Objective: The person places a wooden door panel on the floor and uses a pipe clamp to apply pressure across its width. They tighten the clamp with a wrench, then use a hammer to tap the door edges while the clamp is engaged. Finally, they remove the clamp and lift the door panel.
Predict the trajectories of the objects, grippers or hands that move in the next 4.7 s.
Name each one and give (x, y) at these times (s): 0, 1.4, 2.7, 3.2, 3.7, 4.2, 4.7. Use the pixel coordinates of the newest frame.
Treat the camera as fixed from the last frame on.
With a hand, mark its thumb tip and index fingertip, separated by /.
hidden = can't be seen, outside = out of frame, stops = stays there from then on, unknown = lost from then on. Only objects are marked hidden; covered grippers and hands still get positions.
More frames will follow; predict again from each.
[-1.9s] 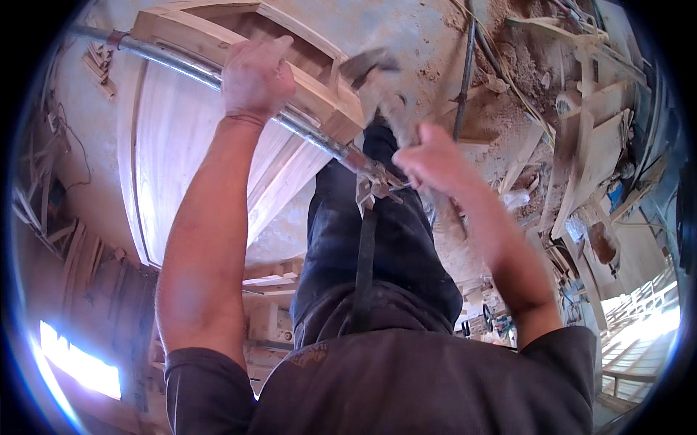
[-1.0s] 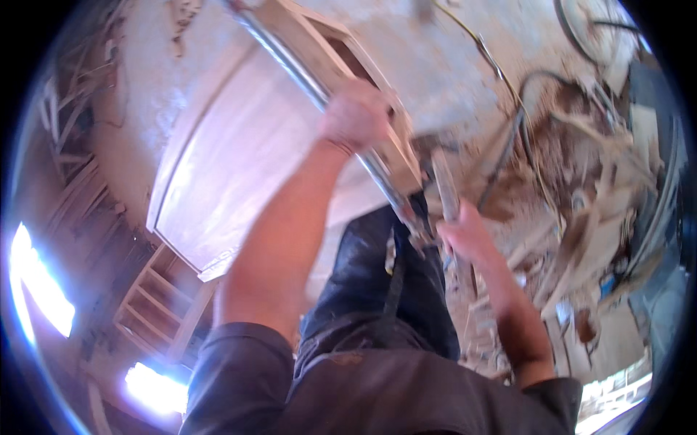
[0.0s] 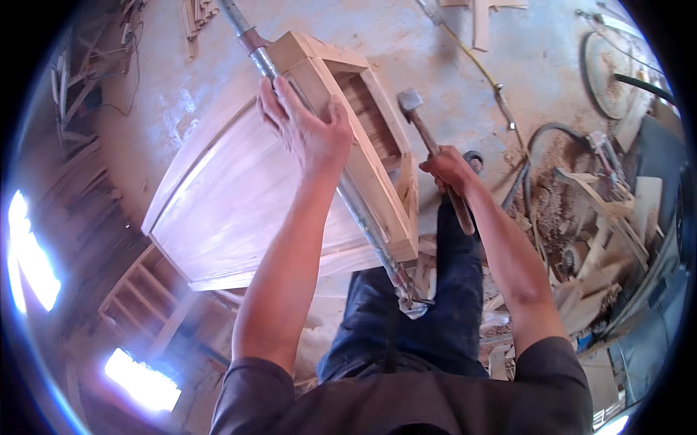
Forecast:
wooden-handled hatchet hammer: (432, 150) hidden (407, 110) (402, 127) (443, 154) (445, 259) (388, 292)
left hand: (333, 105)/(281, 77) (311, 122)/(273, 90) (330, 110)/(281, 87) (311, 109)/(278, 87) (315, 109)/(280, 82) (374, 180)/(342, 150) (355, 263)/(358, 247)
right hand: (424, 169)/(431, 170) (318, 177)/(307, 164) (400, 144)/(410, 117) (405, 158)/(410, 136) (440, 186)/(450, 162) (435, 271)/(451, 257) (389, 303)/(402, 282)

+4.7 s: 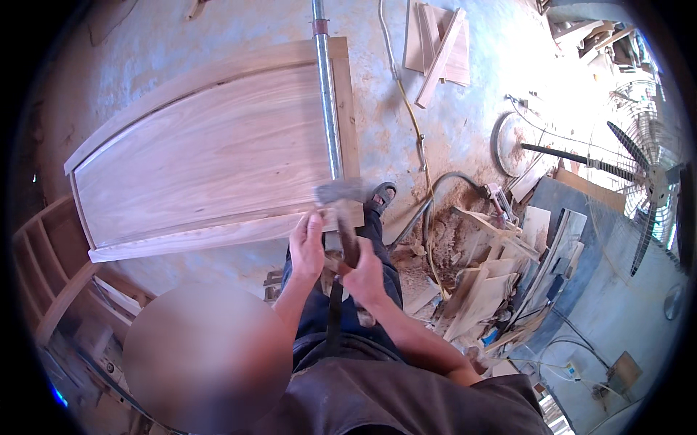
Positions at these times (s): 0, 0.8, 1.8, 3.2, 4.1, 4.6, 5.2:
wooden-handled hatchet hammer: (348, 241) (232, 225) (261, 213) (236, 214) (350, 303) (387, 312) (305, 318)
long metal pipe clamp: (329, 120) (328, 154) (298, 127) (313, 110) (305, 100) (301, 102) (293, 60)
left hand: (319, 216)/(319, 208) (235, 199)/(229, 196) (347, 156)/(321, 131) (357, 170)/(339, 134) (356, 155)/(336, 123) (352, 156)/(333, 125) (341, 105)/(338, 99)
right hand: (340, 261)/(352, 243) (368, 271)/(365, 270) (349, 262)/(340, 259) (230, 253)/(226, 238) (329, 301)/(338, 301) (372, 300)/(372, 296) (300, 304)/(299, 305)

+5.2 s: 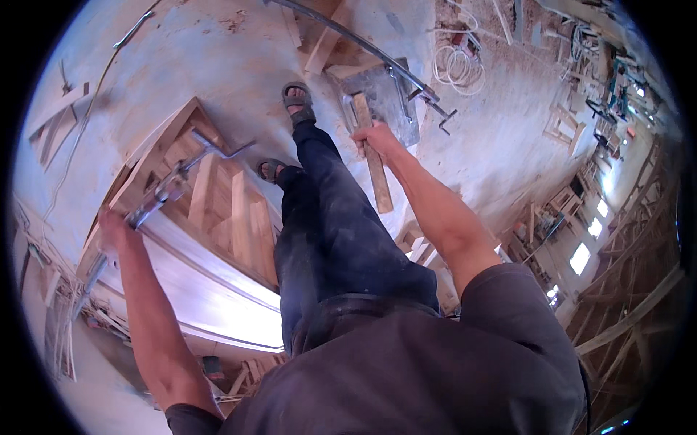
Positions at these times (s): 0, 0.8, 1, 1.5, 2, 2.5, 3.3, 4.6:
wooden-handled hatchet hammer: (368, 136) (382, 132) (382, 132) (382, 132) (382, 132) hidden hidden hidden
long metal pipe clamp: (125, 228) (120, 244) (119, 240) (124, 235) (117, 243) (131, 226) (112, 253) (112, 241)
silver ring wrench: hidden hidden (396, 94) (252, 171) (253, 192) (270, 110) (269, 90) (242, 106)
left hand: (108, 209)/(110, 205) (97, 222)/(96, 217) (104, 205)/(110, 204) (113, 206)/(113, 237) (114, 204)/(111, 235) (114, 202)/(108, 239) (113, 208)/(109, 239) (111, 236)/(108, 266)
right hand: (352, 135)/(357, 134) (401, 114)/(405, 110) (395, 113)/(397, 109) (261, 195)/(263, 199) (240, 216)/(241, 217) (229, 111)/(237, 115) (302, 61)/(302, 52) (232, 101)/(237, 109)

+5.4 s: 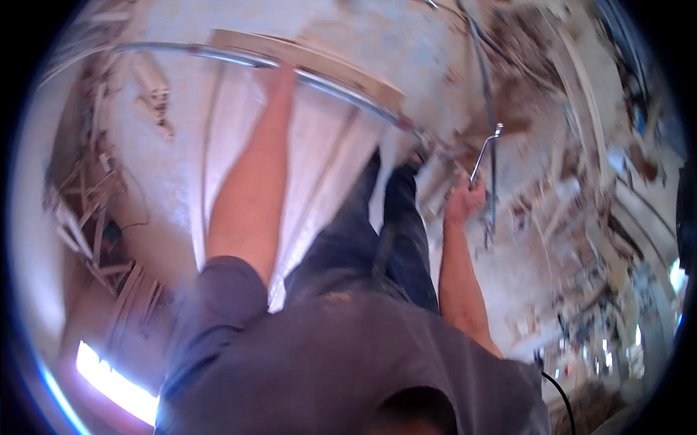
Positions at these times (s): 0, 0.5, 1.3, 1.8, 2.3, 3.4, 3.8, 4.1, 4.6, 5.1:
long metal pipe clamp: (289, 72) (307, 67) (260, 128) (247, 243) (241, 286) (244, 285) (244, 279) stops
silver ring wrench: (477, 169) (469, 192) (433, 184) (390, 260) (333, 299) (311, 302) (318, 301) (322, 310) (323, 309) (326, 299)
left hand: (302, 61)/(289, 63) (309, 57)/(302, 62) (253, 110)/(250, 117) (244, 239)/(241, 243) (236, 283)/(236, 283) (237, 276)/(238, 278) (238, 279)/(243, 283) (239, 282)/(239, 280) stops
right hand: (471, 184)/(481, 179) (459, 185)/(450, 184) (423, 208)/(423, 207) (389, 276)/(389, 276) (336, 307)/(337, 310) (309, 307)/(310, 309) (314, 305)/(315, 306) (318, 317)/(321, 313) (320, 316)/(321, 312) (321, 301)/(320, 301)

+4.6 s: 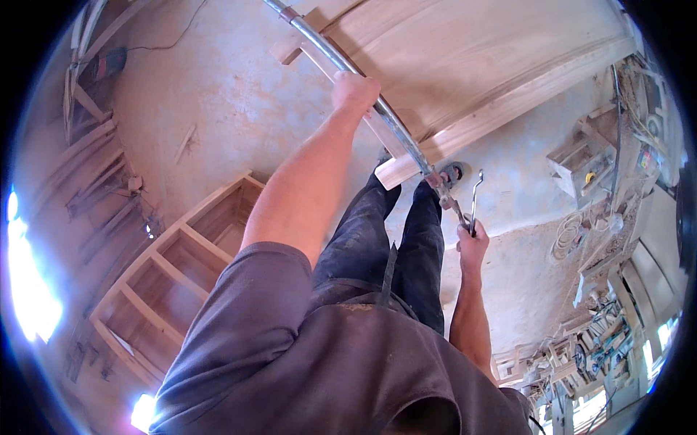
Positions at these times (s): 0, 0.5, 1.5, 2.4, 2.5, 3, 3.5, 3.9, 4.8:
long metal pipe clamp: (365, 89) (364, 95) (391, 119) (396, 120) (398, 119) (360, 111) (343, 98) (358, 91) (365, 93)
silver ring wrench: (474, 212) (471, 203) (446, 244) (444, 256) (455, 251) (464, 195) (419, 204) (413, 243) (432, 252)
left hand: (368, 85)/(358, 91) (368, 79)/(360, 86) (432, 123)/(433, 95) (441, 128)/(442, 104) (440, 128)/(442, 104) (442, 134)/(441, 109) (444, 135)/(444, 110) (447, 138)/(446, 110) (438, 137)/(439, 112)
right hand: (460, 228)/(463, 220) (459, 205)/(456, 205) (442, 260)/(437, 258) (433, 273)/(446, 264) (456, 266)/(464, 260) (488, 158)/(487, 154) (416, 183)/(413, 191) (411, 239)/(393, 256) (425, 263)/(418, 266)

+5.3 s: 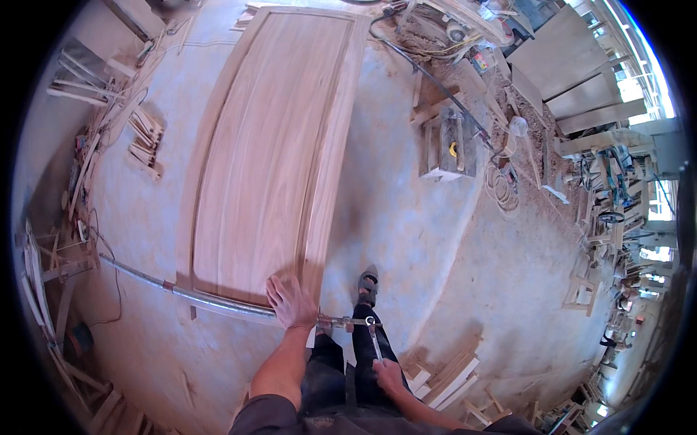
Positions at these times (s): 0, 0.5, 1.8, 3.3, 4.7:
silver ring wrench: (377, 348) (391, 303) (379, 347) (388, 326) (383, 322)
left hand: (304, 291)/(291, 278) (303, 291)/(289, 279) (304, 291)/(293, 278) (224, 299)/(202, 307) (221, 291)/(224, 295)
right hand: (374, 360)/(376, 369) (402, 302)/(400, 300) (372, 370)/(370, 363) (383, 314)/(382, 319) (374, 329)/(378, 322)

